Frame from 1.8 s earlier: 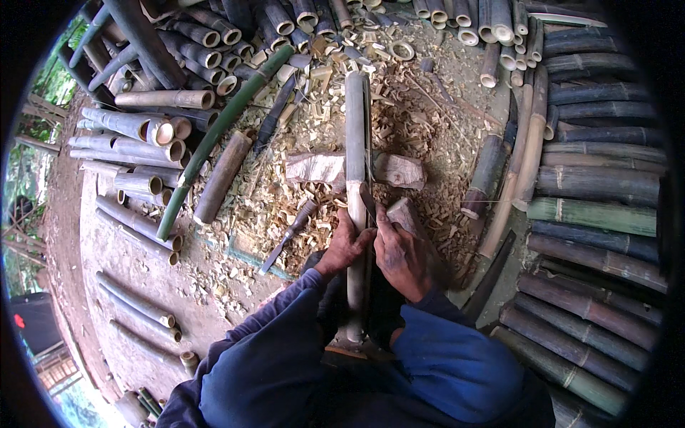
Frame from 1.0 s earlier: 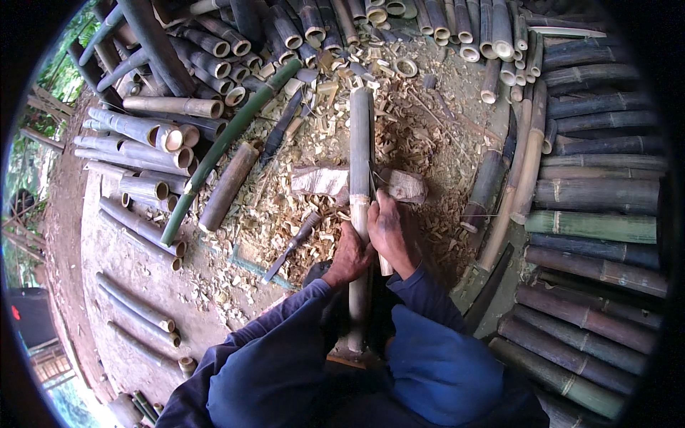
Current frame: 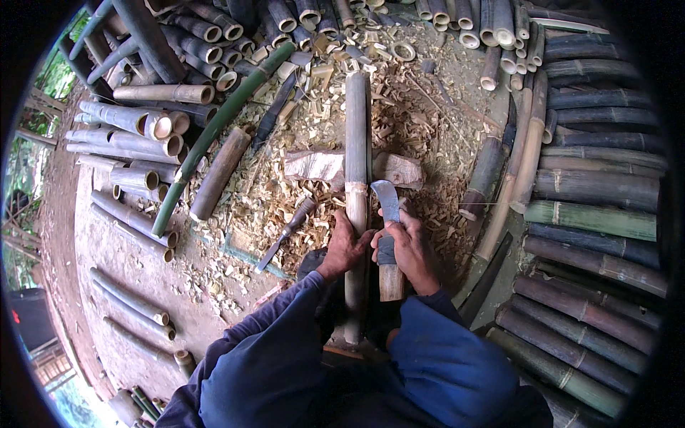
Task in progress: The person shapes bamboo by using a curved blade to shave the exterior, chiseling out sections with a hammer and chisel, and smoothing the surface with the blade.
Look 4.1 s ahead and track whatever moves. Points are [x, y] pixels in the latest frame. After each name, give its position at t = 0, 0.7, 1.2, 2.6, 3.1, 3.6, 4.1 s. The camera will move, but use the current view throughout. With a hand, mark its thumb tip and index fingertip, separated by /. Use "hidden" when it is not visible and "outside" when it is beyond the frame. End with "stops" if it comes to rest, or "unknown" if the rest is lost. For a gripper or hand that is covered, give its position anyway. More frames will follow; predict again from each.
curved knife with wooden handle: [389, 235] [381, 216] [385, 153] [382, 232] [376, 217] [368, 159] [386, 224]
right hand: [389, 221]/[380, 214] [379, 194]/[372, 194] [378, 130]/[375, 130] [378, 219]/[379, 224] [371, 202]/[371, 204] [365, 133]/[370, 137] [388, 203]/[378, 201]

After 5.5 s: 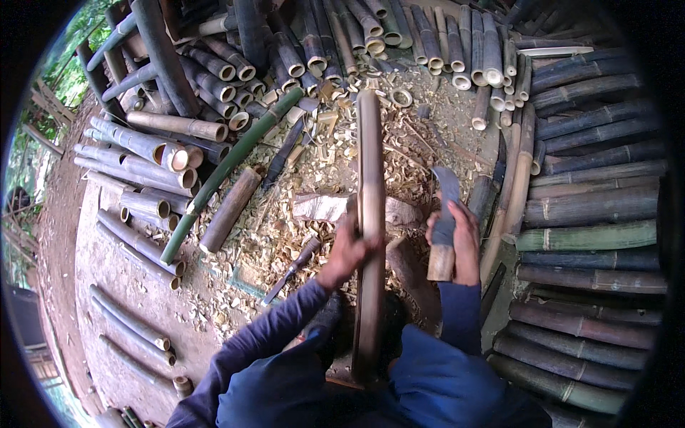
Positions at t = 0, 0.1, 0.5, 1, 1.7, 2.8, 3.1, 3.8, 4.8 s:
slotted bamboo tube: [371, 219] [389, 195] [384, 160] [369, 221] [365, 233] stops
curved knife with wooden handle: [445, 223] [465, 242] [457, 266] [446, 291] [395, 299] [393, 270] [389, 285] [395, 278] [392, 172]
left hand: [383, 238]/[376, 214] [399, 183]/[395, 163] [358, 119]/[387, 109] [351, 220]/[357, 196] [368, 275]/[366, 264] stops
right hand: [454, 202]/[442, 195] [469, 224]/[461, 219] [418, 293]/[448, 270] [435, 286]/[444, 275] [396, 283]/[383, 283] [380, 251]/[376, 258] [387, 268]/[378, 273] [396, 261]/[381, 263] [390, 149]/[379, 155]

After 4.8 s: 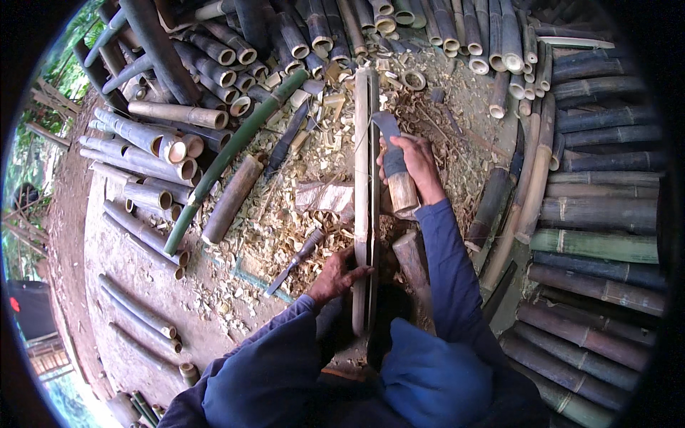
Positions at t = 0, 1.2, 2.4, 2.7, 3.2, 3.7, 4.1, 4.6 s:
curved knife with wooden handle: [395, 160] [394, 284] [386, 267] [383, 252] [381, 230] [385, 125] [391, 239] [392, 290]
right hand: [392, 136]/[381, 142] [389, 291]/[394, 255] [376, 283]/[386, 253] [367, 252]/[379, 231] [368, 224]/[381, 202] [368, 104]/[382, 97] [385, 236]/[381, 231] [384, 301]/[394, 272]

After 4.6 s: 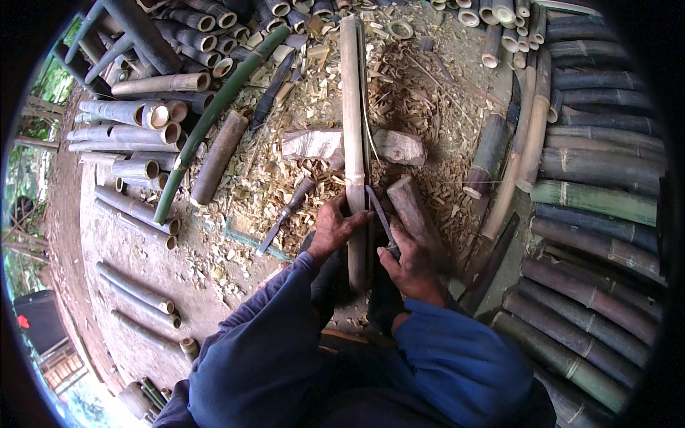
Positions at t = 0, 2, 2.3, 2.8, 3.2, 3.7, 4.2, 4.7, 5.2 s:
curved knife with wooden handle: [390, 238] [387, 233] [387, 238] [400, 210] [392, 244] [387, 228] [381, 189] [383, 154] [375, 79]
left hand: [367, 215]/[363, 204] [364, 220]/[360, 208] [370, 222]/[364, 209] [372, 224]/[365, 208] [374, 223]/[365, 203] [375, 220]/[354, 206] stops
right hand: [382, 249]/[391, 218] [377, 237]/[384, 232] [375, 241]/[383, 234] [378, 199]/[380, 204] [381, 243]/[378, 227] [379, 217]/[376, 210] [370, 178]/[370, 176] [374, 135]/[372, 137] [367, 63]/[368, 67]

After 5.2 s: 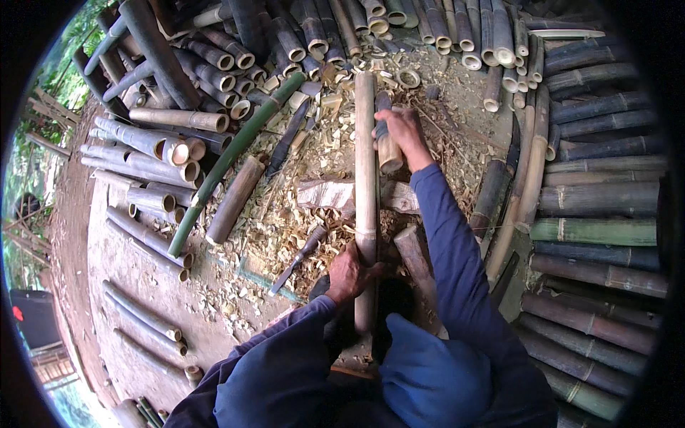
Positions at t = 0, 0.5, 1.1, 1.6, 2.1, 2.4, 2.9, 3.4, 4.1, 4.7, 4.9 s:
slotted bamboo tube: [366, 217] [367, 220] [367, 222] [370, 223] [367, 225] [369, 223] [369, 222] [370, 222] [367, 204] [332, 123] [339, 127]
curved knife with wooden handle: [385, 131] [419, 148] [394, 249] [392, 277] [388, 231] [390, 267] [387, 221] [385, 161] [443, 239] [415, 262] [416, 269]
left hand: [382, 267]/[358, 252] [373, 276]/[372, 254] [373, 274]/[372, 255] [376, 273]/[372, 257] [376, 275]/[371, 256] [377, 274]/[372, 258] [378, 275]/[372, 257] [376, 276]/[370, 257] [376, 260]/[370, 230] [344, 114]/[338, 90] [351, 114]/[343, 92]
right hand: [378, 115]/[378, 118] [398, 136]/[406, 133] [385, 250]/[391, 254] [382, 280]/[388, 279] [380, 230]/[387, 226] [382, 268]/[393, 270] [378, 219]/[387, 221] [371, 154]/[379, 160] [443, 223]/[435, 215] [415, 245]/[399, 242] [413, 248]/[397, 246]

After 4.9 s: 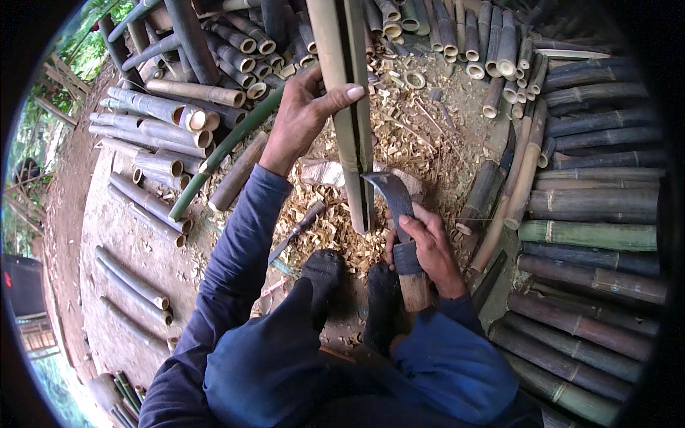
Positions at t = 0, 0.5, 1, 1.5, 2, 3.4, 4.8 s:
slotted bamboo tube: [347, 102] [334, 122] [345, 116] [333, 109] [269, 128] [311, 92] [345, 81]
curved knife with wooden handle: [405, 238] [391, 270] [380, 199] [380, 253] [558, 190] [384, 192] outside
left hand: [359, 90]/[353, 75] [331, 75]/[331, 67] [358, 78]/[346, 69] [340, 84]/[331, 75] unknown
right hand: [403, 216]/[389, 217] [390, 250]/[383, 250] [399, 219]/[379, 182] [393, 262]/[386, 236] [580, 141]/[496, 94] [383, 169]/[367, 166] outside

